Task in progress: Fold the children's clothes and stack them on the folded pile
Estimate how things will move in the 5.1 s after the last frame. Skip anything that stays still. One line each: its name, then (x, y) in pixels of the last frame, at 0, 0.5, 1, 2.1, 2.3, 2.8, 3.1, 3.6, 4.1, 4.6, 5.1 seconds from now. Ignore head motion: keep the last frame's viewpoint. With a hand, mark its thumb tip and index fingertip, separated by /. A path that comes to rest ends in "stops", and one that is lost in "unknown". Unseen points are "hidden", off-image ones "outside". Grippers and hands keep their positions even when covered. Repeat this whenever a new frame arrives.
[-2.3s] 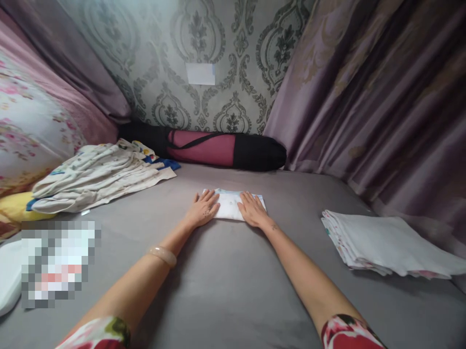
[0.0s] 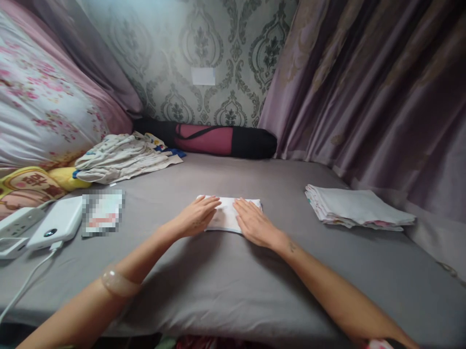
left hand: (215, 212)/(222, 206) (225, 214)/(226, 201) (215, 214)/(215, 200) (197, 203)/(200, 195) (196, 202)/(199, 195) (195, 202)/(199, 195) (195, 202)/(199, 194) (213, 207)/(217, 199) (224, 217)/(225, 203) (215, 215)/(216, 201) (197, 207)/(191, 209)
right hand: (239, 218)/(232, 205) (226, 215)/(226, 201) (241, 213)/(242, 201) (213, 212)/(208, 200) (213, 212)/(209, 201) (195, 211)/(197, 198) (191, 212)/(196, 197) (224, 213)/(224, 200) (229, 214)/(228, 200) (241, 216)/(241, 203) (266, 211)/(262, 212)

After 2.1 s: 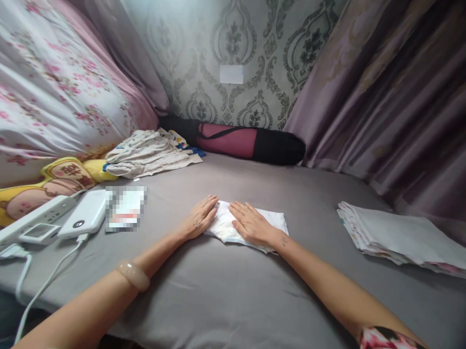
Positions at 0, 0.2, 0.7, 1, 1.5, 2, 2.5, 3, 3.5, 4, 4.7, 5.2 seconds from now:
white baby garment with blue trim: (243, 226) (243, 226) (243, 226) (243, 226) (243, 226) (243, 226) (243, 226) (244, 226) (242, 226) (279, 217) (418, 227) (405, 231)
left hand: (216, 210)/(218, 201) (215, 209)/(217, 200) (213, 208)/(217, 200) (214, 209)/(218, 200) (233, 218)/(236, 208) (243, 230)/(244, 213) (234, 226)/(234, 209) (215, 214)/(208, 214) (224, 219)/(212, 219) (273, 199)/(266, 193) (397, 219)/(388, 203) (393, 230)/(382, 213)
right hand: (232, 222)/(227, 208) (232, 222)/(227, 208) (213, 219)/(215, 203) (209, 219)/(214, 203) (244, 225)/(244, 209) (250, 227)/(248, 210) (262, 230)/(262, 214) (291, 229)/(285, 228) (277, 231)/(285, 243) (327, 232)/(331, 240) outside outside

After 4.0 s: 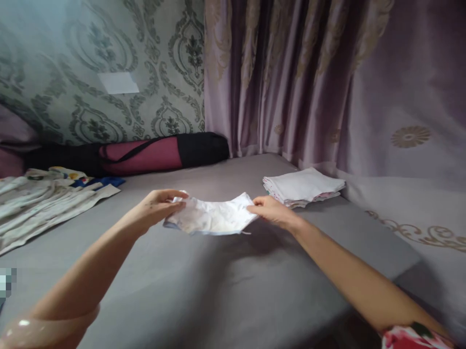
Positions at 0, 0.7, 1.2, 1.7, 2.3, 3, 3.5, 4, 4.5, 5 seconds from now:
white baby garment with blue trim: (211, 215) (308, 175) (306, 179) (306, 181) (299, 184) stops
cream printed long-sleeved baby shirt: (25, 202) (25, 202) (25, 202) (25, 202) (25, 202) (25, 202) (25, 202) (25, 202) (25, 202) (12, 208)
left hand: (188, 203)/(188, 198) (289, 176)/(284, 166) (293, 184)/(286, 175) (294, 186)/(285, 178) (281, 192)/(279, 184) (180, 205)/(177, 202) (174, 206)/(173, 201) (173, 205)/(175, 199) (60, 215)/(71, 211) outside
right hand: (247, 209)/(251, 215) (336, 167)/(334, 168) (334, 168)/(333, 167) (334, 168)/(333, 168) (308, 168)/(309, 167) (295, 172)/(296, 168) (281, 180)/(282, 176) (195, 209)/(197, 201) (183, 214)/(185, 204) (183, 214)/(185, 203)

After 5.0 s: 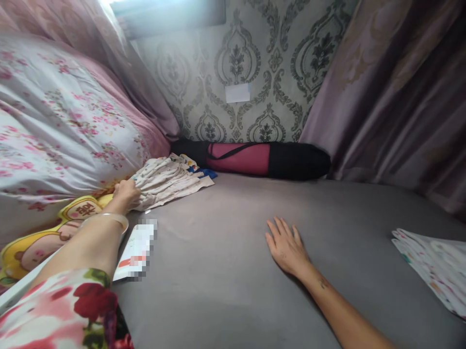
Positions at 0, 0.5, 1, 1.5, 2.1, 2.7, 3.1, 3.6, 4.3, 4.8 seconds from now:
cream printed long-sleeved baby shirt: (160, 177) (177, 170) (195, 162) (262, 187) (297, 245) (301, 255) (306, 257) (307, 255) (309, 253) (308, 257)
right hand: (268, 235)/(269, 222) (268, 235)/(268, 222) (269, 236)/(269, 222) (295, 215)/(307, 198) (362, 222)/(351, 224) (349, 229)/(341, 235) (355, 229)/(345, 234) (358, 230)/(348, 235) (379, 231)/(359, 227) (361, 237)/(346, 237)

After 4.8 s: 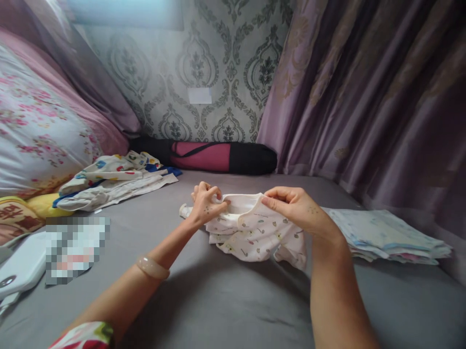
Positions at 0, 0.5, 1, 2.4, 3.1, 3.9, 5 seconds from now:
cream printed long-sleeved baby shirt: (251, 230) (248, 228) (247, 227) (230, 183) (220, 182) (229, 183) (209, 296)
left hand: (227, 201)/(220, 200) (220, 200)/(219, 201) (223, 192)/(216, 200) (194, 141)/(192, 144) (198, 146)/(198, 150) (210, 146)/(208, 150) (183, 205)/(177, 214)
right hand: (262, 199)/(260, 203) (269, 192)/(269, 199) (274, 194)/(272, 200) (283, 156)/(278, 161) (265, 156)/(263, 159) (267, 153)/(266, 156) (260, 207)/(261, 215)

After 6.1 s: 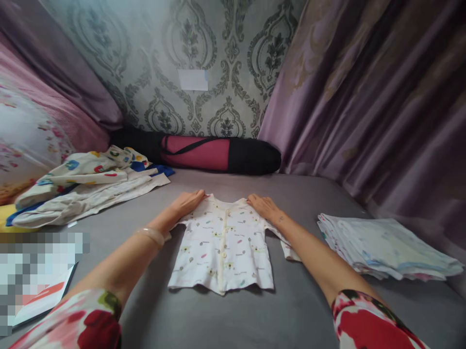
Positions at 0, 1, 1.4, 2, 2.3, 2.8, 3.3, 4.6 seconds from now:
cream printed long-sleeved baby shirt: (224, 243) (220, 239) (222, 237) (220, 236) stops
left hand: (207, 198)/(203, 201) (211, 195)/(208, 196) (235, 202)/(238, 200) (256, 212)/(257, 206) (259, 213)/(258, 205) (260, 215)/(261, 207) (264, 220)/(262, 206) unknown
right hand: (248, 203)/(250, 203) (241, 197)/(240, 196) (289, 222)/(289, 226) (293, 243)/(291, 236) (311, 236)/(302, 233) (306, 230)/(301, 228) (307, 217)/(306, 216) (276, 223)/(276, 213)

